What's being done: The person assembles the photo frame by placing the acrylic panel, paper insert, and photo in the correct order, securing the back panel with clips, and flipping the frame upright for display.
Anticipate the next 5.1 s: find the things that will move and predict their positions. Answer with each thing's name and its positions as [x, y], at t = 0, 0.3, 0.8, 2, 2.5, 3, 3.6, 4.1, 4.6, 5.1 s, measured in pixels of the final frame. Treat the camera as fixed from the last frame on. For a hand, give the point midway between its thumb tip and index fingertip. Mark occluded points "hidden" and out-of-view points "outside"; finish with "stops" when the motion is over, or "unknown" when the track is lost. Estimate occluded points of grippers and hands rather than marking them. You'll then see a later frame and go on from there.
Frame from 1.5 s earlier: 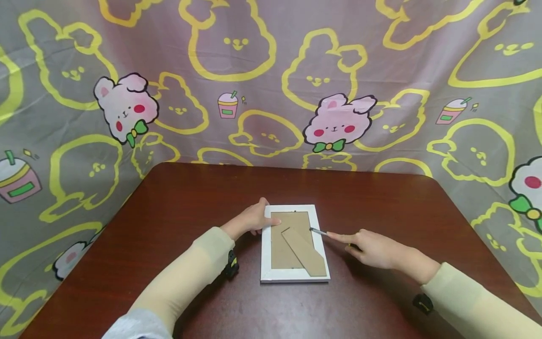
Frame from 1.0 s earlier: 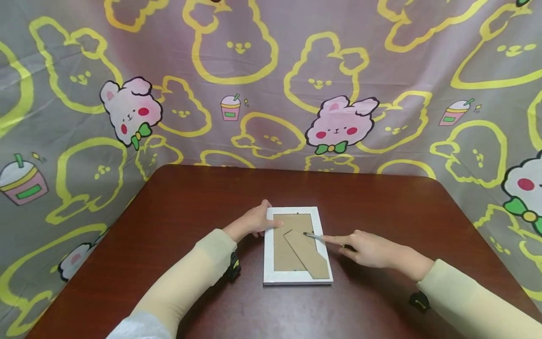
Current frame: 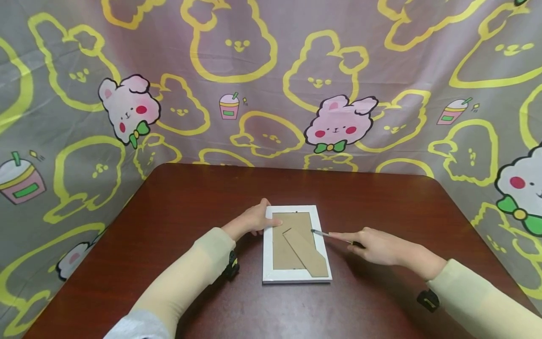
black and yellow screwdriver: [351, 242] [351, 242] [350, 239] [343, 228] [338, 203] [331, 209] [332, 218] stops
right hand: [338, 242] [338, 242] [339, 241] [331, 229] [324, 201] [311, 208] [314, 218] [315, 217] [317, 217] [320, 219]

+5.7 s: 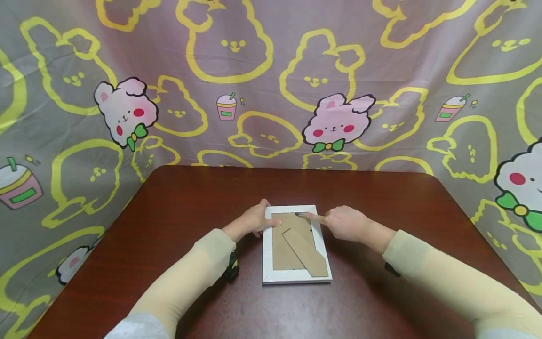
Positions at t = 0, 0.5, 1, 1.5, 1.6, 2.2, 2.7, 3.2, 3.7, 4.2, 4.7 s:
black and yellow screwdriver: [331, 221] [332, 220] [338, 213] [336, 206] [336, 206] [335, 206] [331, 208] [321, 225] [314, 243] stops
left hand: [275, 217] [275, 217] [275, 217] [276, 217] [276, 217] [271, 213] [268, 222] [275, 237] unknown
right hand: [319, 219] [316, 217] [324, 210] [330, 206] [329, 205] [326, 207] [320, 208] [310, 226] [303, 245] [305, 239] [306, 240]

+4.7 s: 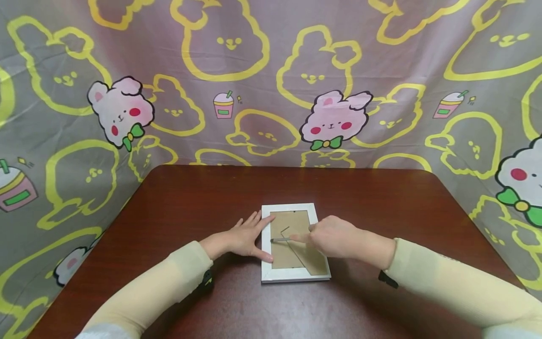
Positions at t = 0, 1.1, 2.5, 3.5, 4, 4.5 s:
black and yellow screwdriver: [311, 241] [313, 243] [312, 241] [321, 238] [330, 244] [339, 270]
right hand: [304, 239] [304, 243] [304, 242] [311, 237] [319, 245] [329, 269]

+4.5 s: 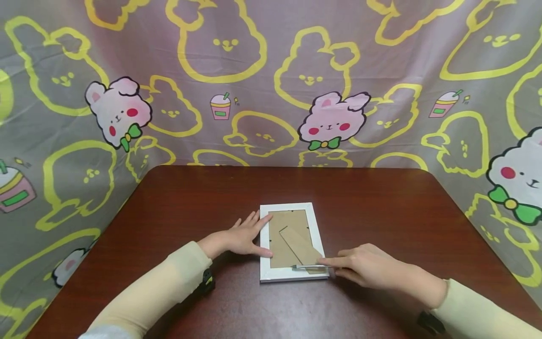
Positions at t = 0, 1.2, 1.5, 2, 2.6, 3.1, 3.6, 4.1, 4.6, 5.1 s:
black and yellow screwdriver: [337, 269] [334, 268] [334, 268] [332, 265] [331, 262] [334, 249] [350, 221] [368, 215] [369, 221] [368, 227]
right hand: [327, 268] [328, 265] [326, 265] [325, 265] [320, 262] [325, 247] [347, 225] [365, 215] [367, 221] [365, 224]

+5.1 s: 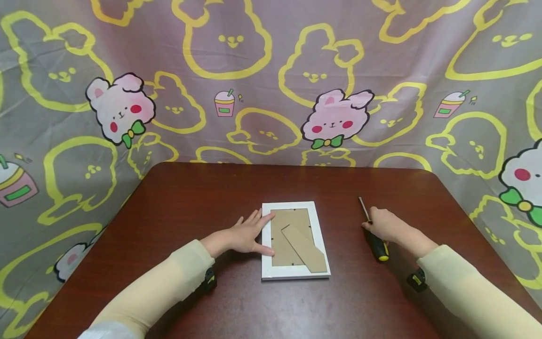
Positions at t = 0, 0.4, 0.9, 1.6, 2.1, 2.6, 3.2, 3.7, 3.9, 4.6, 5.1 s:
white photo frame: [294, 239] [294, 239] [294, 239] [294, 239] [294, 239] [294, 239] [294, 239] [295, 239] [294, 239] [294, 231] [293, 224]
right hand: [368, 224] [367, 224] [367, 223] [365, 210] [343, 211] [320, 220] [311, 221] [311, 222] [311, 221] [313, 218] [314, 215]

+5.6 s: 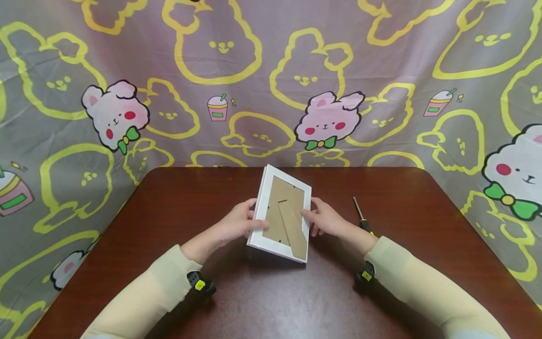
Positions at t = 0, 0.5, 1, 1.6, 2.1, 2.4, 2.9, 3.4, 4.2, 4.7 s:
white photo frame: [282, 214] [274, 210] [272, 211] [269, 213] [270, 213] [271, 210] [275, 206] [278, 207] [282, 213] [282, 215]
left hand: [266, 214] [261, 211] [264, 206] [264, 209] [267, 214] [271, 213] [250, 198] [255, 208] [258, 217] [257, 221]
right hand: [305, 205] [305, 182] [283, 178] [281, 184] [287, 188] [292, 187] [304, 184] [309, 186] [311, 188] [318, 176]

